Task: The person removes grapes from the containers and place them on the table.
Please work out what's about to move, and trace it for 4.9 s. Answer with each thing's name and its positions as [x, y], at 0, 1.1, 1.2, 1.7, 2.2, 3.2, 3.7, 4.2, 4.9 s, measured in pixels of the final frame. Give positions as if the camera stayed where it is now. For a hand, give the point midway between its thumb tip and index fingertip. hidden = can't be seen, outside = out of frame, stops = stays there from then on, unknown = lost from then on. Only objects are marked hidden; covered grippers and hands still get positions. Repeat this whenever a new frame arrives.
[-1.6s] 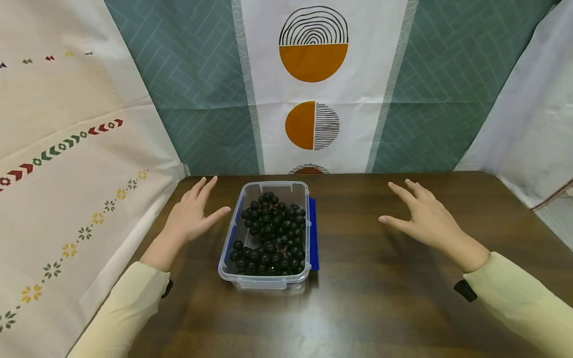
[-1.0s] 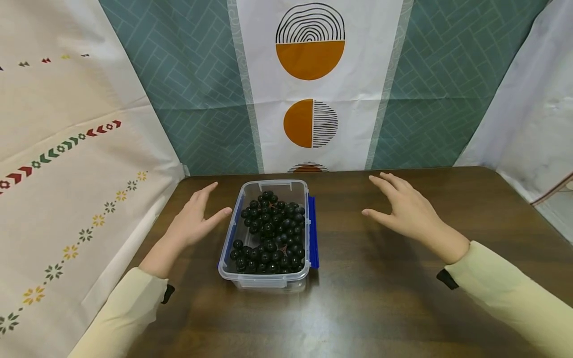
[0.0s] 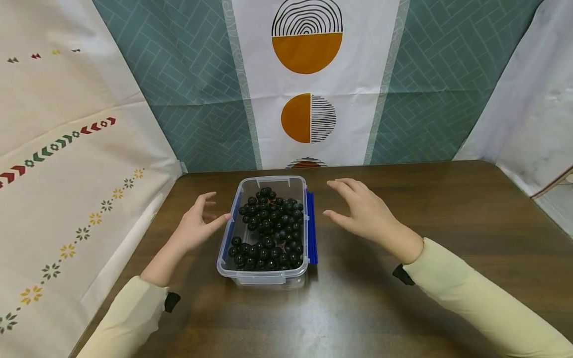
left hand: [218, 203] [223, 213] [224, 214] [225, 214] [229, 217] [230, 217] unknown
right hand: [325, 199] [272, 229] [269, 233] [258, 249] [256, 256] [255, 254] stops

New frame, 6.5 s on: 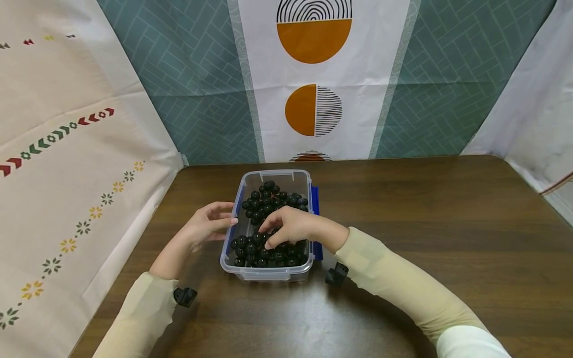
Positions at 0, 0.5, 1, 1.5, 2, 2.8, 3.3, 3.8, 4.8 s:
bunch of glossy dark green-black grapes: [266, 252] [266, 248] [265, 241] [265, 231] [267, 224] [272, 208] [288, 194] [305, 187] [335, 182]
right hand: [259, 242] [262, 234] [262, 227] [263, 219] [266, 209] [276, 193] [293, 183] [313, 175] [341, 173]

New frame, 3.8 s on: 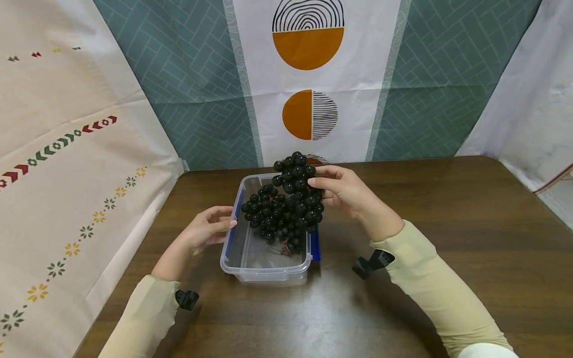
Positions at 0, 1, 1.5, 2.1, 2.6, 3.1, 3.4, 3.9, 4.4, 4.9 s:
bunch of glossy dark green-black grapes: [301, 188] [330, 184] [341, 188] [351, 195] [357, 200] [353, 204] [350, 207] [345, 210] [341, 211] [341, 212]
right hand: [309, 177] [336, 174] [346, 178] [358, 184] [362, 189] [358, 193] [355, 195] [348, 197] stops

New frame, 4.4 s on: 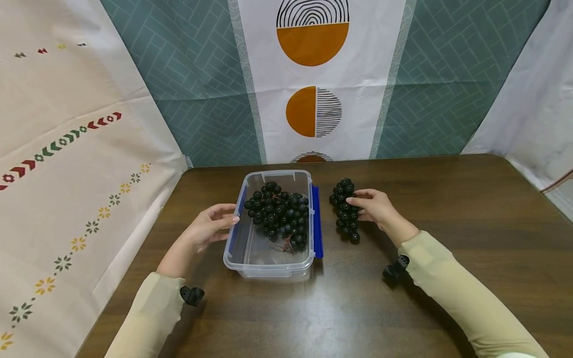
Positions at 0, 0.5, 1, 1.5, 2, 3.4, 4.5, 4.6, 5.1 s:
right hand: [350, 196] [351, 196] [357, 194] [359, 194] [358, 192] [318, 195] [284, 222] stops

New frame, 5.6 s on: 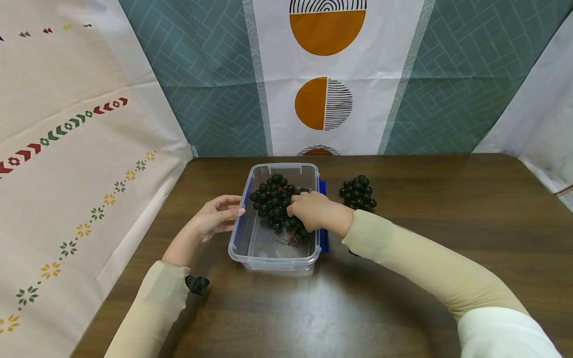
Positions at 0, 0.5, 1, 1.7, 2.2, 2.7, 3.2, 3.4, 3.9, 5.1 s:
right hand: [296, 221] [294, 219] [293, 218] [299, 222] [293, 221] [298, 222] [297, 221] [292, 220] [288, 215] [285, 207]

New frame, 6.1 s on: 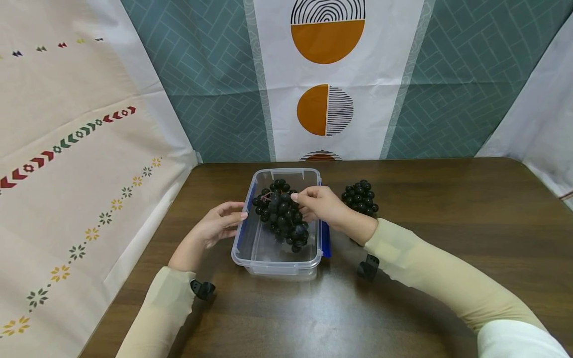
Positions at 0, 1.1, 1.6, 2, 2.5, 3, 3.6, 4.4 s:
bunch of purple-black grapes with brown stem: [288, 220] [295, 208] [303, 202] [312, 196] [328, 191] [347, 189] [366, 196] [390, 204]
right hand: [291, 200] [307, 187] [318, 183] [327, 181] [343, 176] [363, 172] [381, 179] [409, 194]

